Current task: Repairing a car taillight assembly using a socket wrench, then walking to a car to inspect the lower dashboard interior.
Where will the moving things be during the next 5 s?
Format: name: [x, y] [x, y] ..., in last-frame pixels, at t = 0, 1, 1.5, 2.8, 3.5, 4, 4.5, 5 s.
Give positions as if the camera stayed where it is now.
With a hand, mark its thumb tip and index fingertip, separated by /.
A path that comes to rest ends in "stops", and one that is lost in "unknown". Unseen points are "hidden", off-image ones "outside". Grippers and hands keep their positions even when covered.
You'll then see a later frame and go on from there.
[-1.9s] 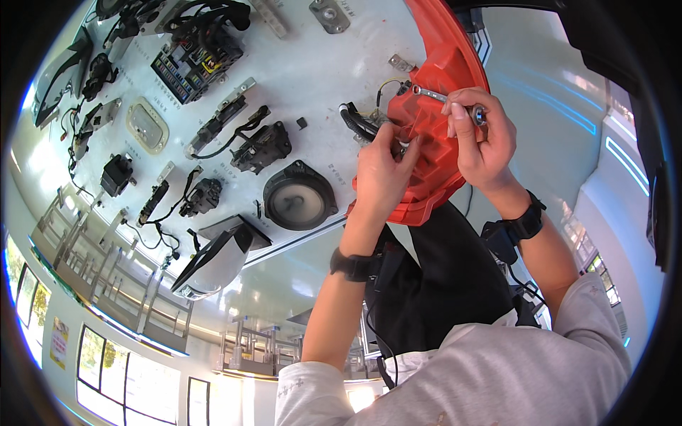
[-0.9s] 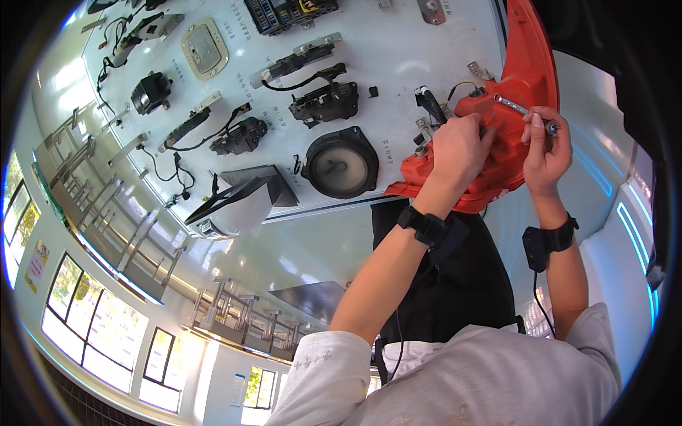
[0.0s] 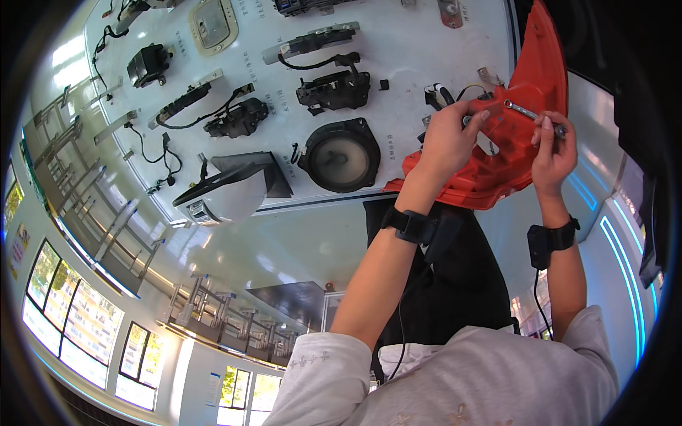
chrome socket wrench: [531, 114] [533, 115] [539, 114] [431, 176] [339, 310] [296, 311] [231, 195] [224, 162]
left hand: [485, 112]/[474, 114] [385, 123]/[373, 116] [392, 158]/[396, 157] [437, 134]/[435, 132] [305, 313]/[316, 312] [274, 328]/[276, 319] [301, 321]/[305, 319] [302, 340]/[305, 342]
right hand: [546, 119]/[546, 109] [545, 117]/[545, 109] [530, 135]/[533, 129] [415, 217]/[413, 202] [361, 309]/[353, 300] [312, 310]/[319, 303] [234, 201]/[239, 202] [241, 182]/[247, 176]

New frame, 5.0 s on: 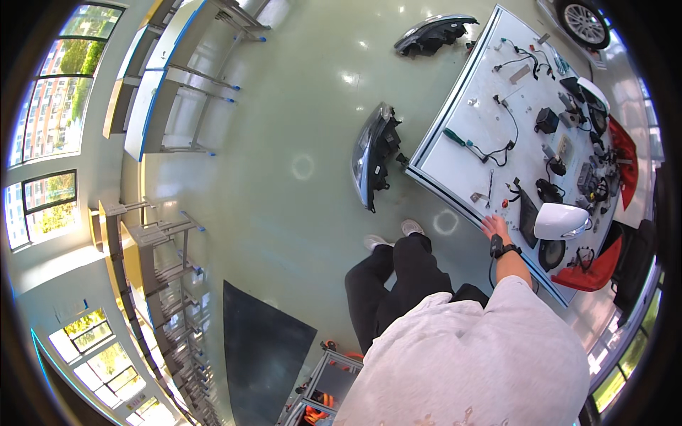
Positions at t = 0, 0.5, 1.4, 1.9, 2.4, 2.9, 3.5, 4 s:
left hand: [363, 380]/[366, 384] [257, 279]/[260, 282] [200, 163]/[206, 164] [220, 15]/[223, 16] outside outside outside outside
right hand: [493, 210]/[489, 210] [458, 212]/[461, 217] [353, 65]/[352, 69] outside outside outside outside outside

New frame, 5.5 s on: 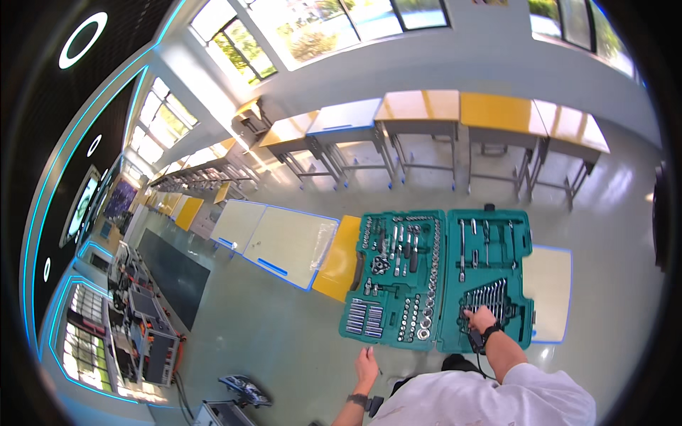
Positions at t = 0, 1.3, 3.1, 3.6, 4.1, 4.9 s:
small combination wrench: [376, 364] hidden [232, 354] [170, 377] [174, 397] [182, 425]
left hand: [372, 345]/[370, 350] [306, 415]/[307, 414] [231, 355]/[235, 356] [171, 377]/[174, 378] [199, 384]/[201, 384] [181, 424]/[183, 424]
right hand: [467, 309]/[473, 316] [268, 306]/[267, 306] [183, 302]/[184, 302] [173, 296]/[174, 294] [167, 358]/[168, 358] [155, 376]/[157, 375]

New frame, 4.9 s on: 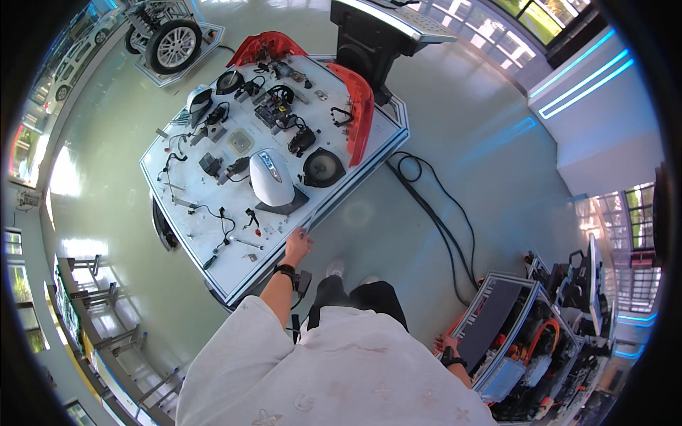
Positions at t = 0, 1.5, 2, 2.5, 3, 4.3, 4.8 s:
red taillight assembly: [359, 109] [351, 90] [339, 82] stops
small combination wrench: [307, 231] [347, 145] [345, 140] stops
left hand: [308, 234]/[308, 232] [348, 145]/[347, 147] [344, 140]/[344, 140] stops
right hand: [441, 330]/[439, 331] [358, 86]/[362, 78] [362, 86]/[363, 78] [365, 87]/[367, 79] stops

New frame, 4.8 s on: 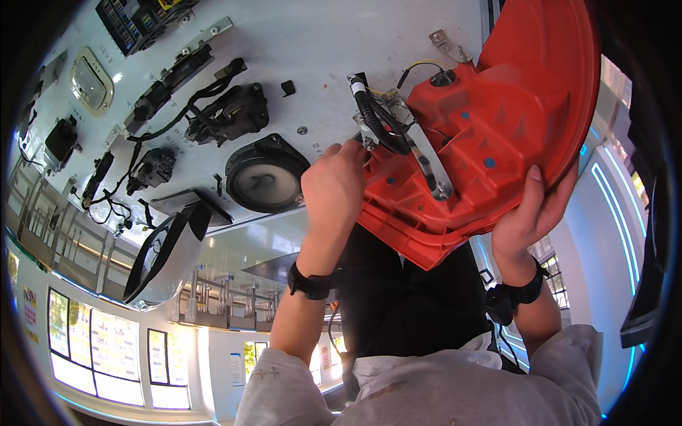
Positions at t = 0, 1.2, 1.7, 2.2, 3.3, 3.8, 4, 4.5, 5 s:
red taillight assembly: [497, 133] [498, 136] [497, 135] [497, 136] [496, 136] [497, 136] [498, 136] [491, 134] [465, 172]
small combination wrench: [364, 145] [366, 145] [348, 143] [356, 137] [343, 137] [368, 148] [367, 161] [351, 165] [303, 177]
left hand: [360, 152]/[358, 152] [352, 156]/[362, 147] [357, 137]/[347, 132] [352, 134]/[352, 133] [349, 149]/[363, 132] [363, 176]/[369, 145] [363, 191]/[363, 162] [361, 159]/[361, 147] [276, 180]/[295, 175]
right hand: [541, 167]/[570, 137] [543, 167]/[570, 136] [542, 167]/[569, 135] [544, 166]/[569, 134] [546, 167]/[568, 134] [546, 166]/[569, 133] [544, 164]/[570, 135] [547, 158]/[570, 125] [337, 206]/[336, 184]

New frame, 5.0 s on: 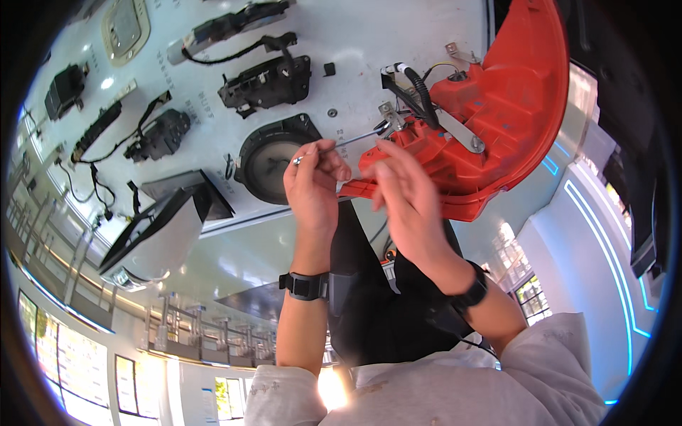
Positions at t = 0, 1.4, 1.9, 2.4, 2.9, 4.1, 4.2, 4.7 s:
red taillight assembly: [496, 126] [514, 132] [511, 133] [507, 133] stops
small combination wrench: [341, 144] [371, 119] [371, 123] [374, 125] [372, 126] [383, 128] [368, 121] [364, 124]
left hand: [313, 145]/[332, 142] [362, 125]/[376, 113] [365, 126]/[377, 115] [353, 131]/[377, 120] [357, 124]/[375, 116] [388, 121]/[376, 118] [376, 116]/[366, 113] [371, 120]/[366, 120]
right hand: [384, 163]/[376, 150] [474, 198]/[472, 187] [470, 202]/[467, 191] [462, 202]/[458, 190] [455, 203]/[456, 195] stops

